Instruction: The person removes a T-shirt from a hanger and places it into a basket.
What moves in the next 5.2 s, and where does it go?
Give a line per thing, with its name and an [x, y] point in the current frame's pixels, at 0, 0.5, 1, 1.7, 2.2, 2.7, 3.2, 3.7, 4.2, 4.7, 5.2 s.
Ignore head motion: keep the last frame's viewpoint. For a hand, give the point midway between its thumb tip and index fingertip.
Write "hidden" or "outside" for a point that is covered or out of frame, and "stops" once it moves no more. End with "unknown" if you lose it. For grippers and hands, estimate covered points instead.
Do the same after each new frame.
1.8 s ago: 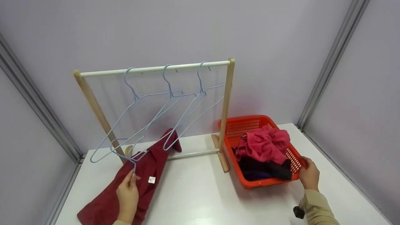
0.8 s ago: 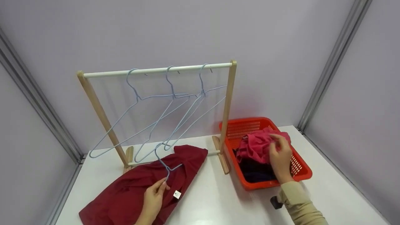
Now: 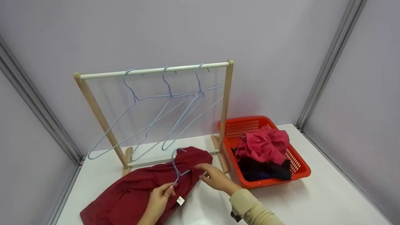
maroon T-shirt: [144, 189] [143, 190] [145, 191] [150, 188] [152, 188] [151, 188] [153, 190] [155, 192] [157, 193] [158, 193] [160, 195]
light blue wire hanger: [179, 178] [184, 182] [180, 180] [167, 182] [163, 179] [169, 177] [178, 169] [185, 167] [191, 166] [192, 157] [192, 146]
left hand: [177, 183] [181, 189] [189, 173] [174, 175] [171, 171] [176, 169] [183, 159] [189, 157] [195, 166] [193, 157] [192, 147]
right hand: [198, 170] [196, 170] [193, 164] [219, 142] [224, 145] [219, 158] [185, 185] [179, 180] [182, 175] [183, 183] [182, 195]

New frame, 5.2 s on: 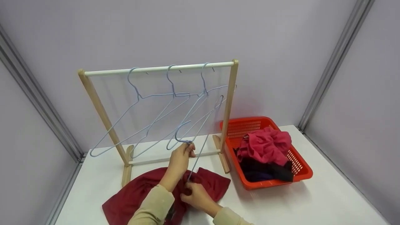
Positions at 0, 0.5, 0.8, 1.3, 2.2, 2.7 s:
maroon T-shirt: [161, 194] [165, 195] [166, 196] [168, 196] [178, 192] [211, 164]
light blue wire hanger: [195, 145] [194, 137] [193, 138] [189, 148] [162, 171] [139, 187]
left hand: [195, 146] [193, 139] [192, 139] [188, 149] [160, 170] [136, 187]
right hand: [183, 194] [183, 201] [186, 192] [190, 199] [207, 176] [233, 142]

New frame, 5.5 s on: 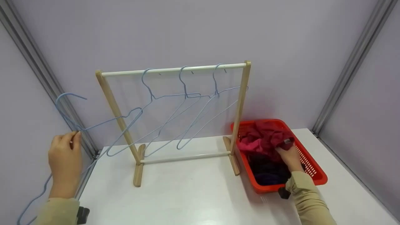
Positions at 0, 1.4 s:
light blue wire hanger: [84, 147] [116, 120]
left hand: [81, 133] [115, 108]

